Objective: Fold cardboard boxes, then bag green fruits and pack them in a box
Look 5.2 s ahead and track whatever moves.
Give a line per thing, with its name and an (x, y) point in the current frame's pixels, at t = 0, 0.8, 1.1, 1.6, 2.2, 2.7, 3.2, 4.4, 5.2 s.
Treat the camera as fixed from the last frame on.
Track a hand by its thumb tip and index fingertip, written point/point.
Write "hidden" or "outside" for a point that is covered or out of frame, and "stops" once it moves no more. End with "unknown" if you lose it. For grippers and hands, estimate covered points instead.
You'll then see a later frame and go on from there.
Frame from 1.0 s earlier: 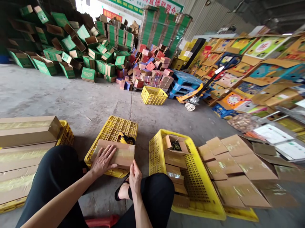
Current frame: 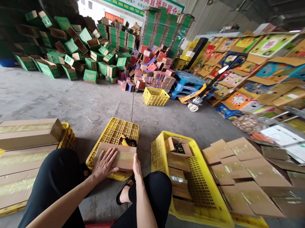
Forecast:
taped brown cardboard box: (116, 156) (116, 155) (118, 153) (108, 146) (116, 152) (117, 151) (113, 151) (115, 149) (115, 149)
left hand: (118, 168)/(117, 151) (113, 161)/(114, 150) (98, 158)/(95, 151) (104, 154)/(102, 141) (120, 166)/(125, 157) (109, 167)/(114, 153) (107, 166)/(111, 154) (112, 160)/(113, 144) (113, 158)/(116, 146)
right hand: (136, 154)/(131, 153) (129, 160)/(135, 152) (129, 158)/(136, 151) unknown

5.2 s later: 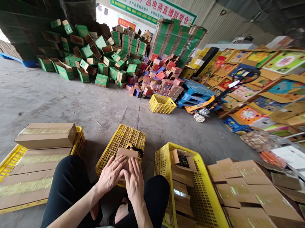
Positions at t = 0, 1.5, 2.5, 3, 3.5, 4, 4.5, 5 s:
taped brown cardboard box: (126, 163) (125, 165) (126, 166) (125, 166) (125, 167) (126, 168) (113, 169) (119, 170)
left hand: (124, 172)/(127, 160) (118, 181)/(123, 176) (122, 179)/(121, 159) (121, 179)/(121, 159) (129, 178)/(130, 160) (114, 171)/(115, 158) (130, 190)/(128, 164) (133, 183)/(136, 171)
right hand: (125, 171)/(130, 159) (123, 178)/(121, 168) (126, 171)/(129, 158) (122, 167)/(127, 154) (131, 166)/(135, 156) (136, 167)/(141, 157) unknown

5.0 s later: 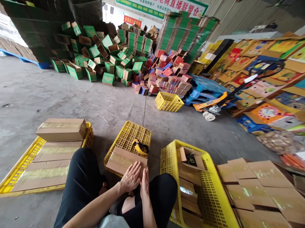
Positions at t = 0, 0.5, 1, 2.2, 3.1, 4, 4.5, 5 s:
left hand: (140, 177)/(142, 165) (129, 172)/(130, 160) (115, 166)/(115, 155) (129, 170)/(126, 156) (125, 183)/(127, 167) (131, 183)/(136, 173) (117, 172)/(119, 159) (130, 177)/(132, 167)
right hand: (146, 170)/(146, 163) (144, 169)/(147, 165) (143, 168)/(147, 164) (134, 168)/(139, 160) (124, 180)/(128, 168) (114, 165)/(122, 154) (136, 171)/(143, 163) (119, 179)/(120, 167)

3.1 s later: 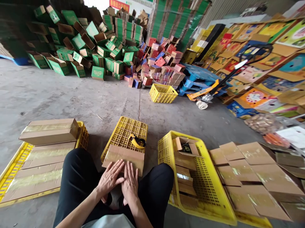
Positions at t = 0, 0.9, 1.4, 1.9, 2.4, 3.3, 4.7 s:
left hand: (124, 178)/(124, 162) (130, 176)/(134, 167) (115, 168)/(115, 156) (128, 171)/(130, 161) (121, 169)/(121, 157) (122, 161)/(118, 150) (119, 163)/(118, 153)
right hand: (123, 175)/(125, 163) (111, 162)/(118, 150) (133, 165)/(140, 157) (117, 174)/(117, 163) (127, 175)/(132, 164) (129, 164)/(133, 155) (125, 164)/(128, 155)

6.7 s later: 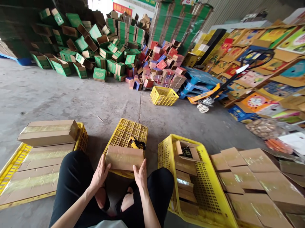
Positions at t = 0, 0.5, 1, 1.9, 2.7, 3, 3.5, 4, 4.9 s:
left hand: (110, 164)/(105, 153) (115, 169)/(113, 157) (112, 168)/(115, 158) (106, 171)/(113, 159) (107, 169)/(110, 159) (108, 167)/(111, 158) (130, 169)/(133, 160) (115, 166)/(112, 155) (114, 167)/(113, 155)
right hand: (134, 164)/(144, 158) (128, 168)/(134, 159) (135, 167)/(139, 159) (134, 169)/(137, 161) (109, 162)/(112, 154) (131, 165)/(134, 157) (135, 166)/(137, 159) (131, 166)/(136, 158) (134, 163)/(140, 155)

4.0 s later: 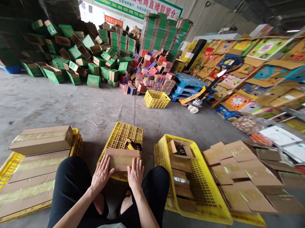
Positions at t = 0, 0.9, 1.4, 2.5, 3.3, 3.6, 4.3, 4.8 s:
taped brown cardboard box: (122, 161) (120, 161) (120, 162) (121, 161) (129, 159) stops
left hand: (112, 168)/(110, 156) (112, 169)/(110, 157) (116, 171)/(119, 161) (107, 165)/(103, 159) (134, 169)/(140, 161) (132, 168)/(139, 159) (125, 166)/(129, 150) (121, 168)/(125, 160)
right hand: (129, 166)/(132, 159) (131, 163)/(137, 155) (124, 176)/(129, 159) (128, 168)/(136, 160) unknown

